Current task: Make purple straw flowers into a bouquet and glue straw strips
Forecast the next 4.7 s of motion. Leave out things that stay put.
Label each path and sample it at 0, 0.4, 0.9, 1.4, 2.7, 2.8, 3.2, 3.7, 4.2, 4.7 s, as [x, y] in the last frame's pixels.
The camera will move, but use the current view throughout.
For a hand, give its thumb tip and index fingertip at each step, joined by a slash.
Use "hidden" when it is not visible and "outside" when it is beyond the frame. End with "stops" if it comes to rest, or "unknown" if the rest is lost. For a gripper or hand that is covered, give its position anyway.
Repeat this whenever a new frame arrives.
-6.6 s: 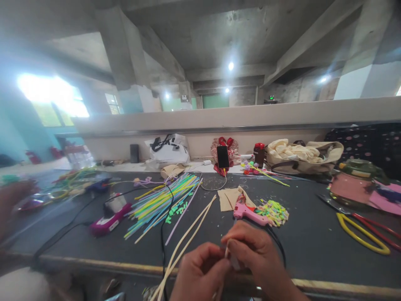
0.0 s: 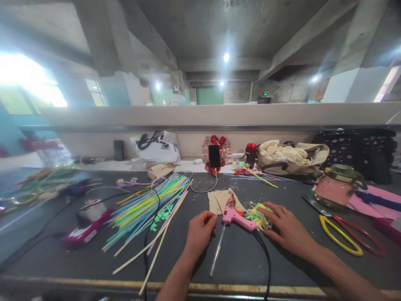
right hand: [268, 228]/[259, 211] [268, 210]/[264, 203] [265, 211]/[260, 208] [275, 203]/[269, 202] [274, 208]/[272, 210] [275, 209]/[272, 211] [259, 216]/[256, 217] [282, 208]/[277, 207] [280, 215]/[277, 216] [278, 211]/[274, 212]

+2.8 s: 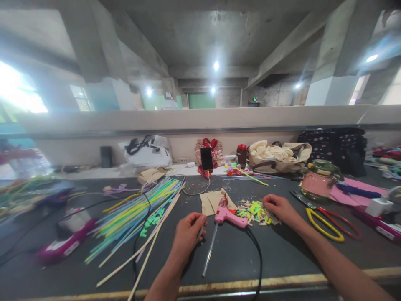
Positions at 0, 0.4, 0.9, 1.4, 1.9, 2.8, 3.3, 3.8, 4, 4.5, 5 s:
right hand: [265, 205]/[263, 207] [251, 213]/[248, 213] [271, 203]/[268, 203] [270, 210]/[268, 212] [269, 207]/[265, 208] [265, 209]/[265, 211] [267, 207]/[264, 206] [264, 211]/[261, 209] [266, 208]/[266, 214] [262, 215]/[261, 216] [266, 207]/[265, 210]

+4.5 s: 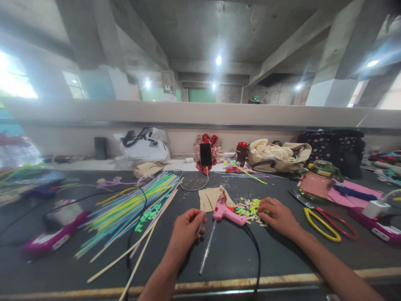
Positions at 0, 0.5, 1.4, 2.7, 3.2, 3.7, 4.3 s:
long beige paper straw: [197, 232] [197, 232] [199, 247] [191, 257] [190, 258] [189, 256] [183, 273]
left hand: [206, 214]/[205, 219] [206, 213]/[205, 220] [216, 219]/[213, 225] [208, 216]/[205, 215] [208, 217]/[206, 216] [207, 218]/[205, 217] [205, 221]/[206, 218]
right hand: [261, 213]/[259, 215] [266, 205]/[264, 209] [267, 201]/[267, 206] [263, 222]/[265, 226] [264, 222]/[259, 221] [264, 218]/[263, 221] [256, 219]/[254, 217]

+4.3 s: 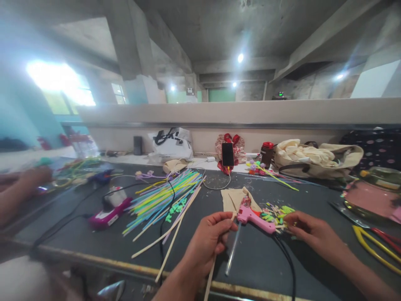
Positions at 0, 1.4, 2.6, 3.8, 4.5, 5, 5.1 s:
long beige paper straw: [212, 269] [208, 243] [175, 236] [226, 246] [228, 248] [221, 258] [217, 258]
pink hot glue gun: [253, 217] [246, 198] [243, 213] hidden [255, 221] [256, 219] [256, 218]
brown paper sheet: [237, 200] [229, 197] [231, 202] [233, 225] stops
left hand: [233, 222]/[233, 218] [220, 202]/[218, 207] [228, 200]/[230, 202] [223, 202]/[223, 204] [226, 213]/[224, 207] [224, 207]/[224, 208] [225, 207]/[224, 210]
right hand: [289, 228]/[285, 226] [250, 201]/[246, 203] [248, 217]/[249, 220] unknown

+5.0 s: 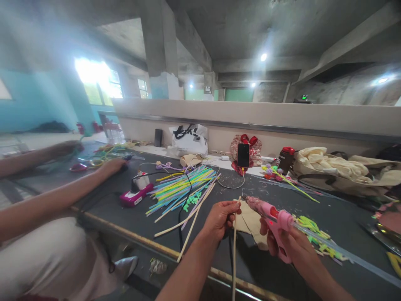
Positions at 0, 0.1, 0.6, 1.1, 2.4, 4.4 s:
long beige paper straw: [234, 253] [231, 251] [230, 251] [231, 248] [231, 247] [229, 245]
pink hot glue gun: [276, 222] [276, 220] [275, 221] [273, 221] [272, 221] [268, 228]
right hand: [277, 228]/[262, 234] [277, 227]/[264, 236] [275, 225]/[262, 235] [275, 225]/[261, 227] [274, 227]/[261, 231] [273, 238]/[268, 228]

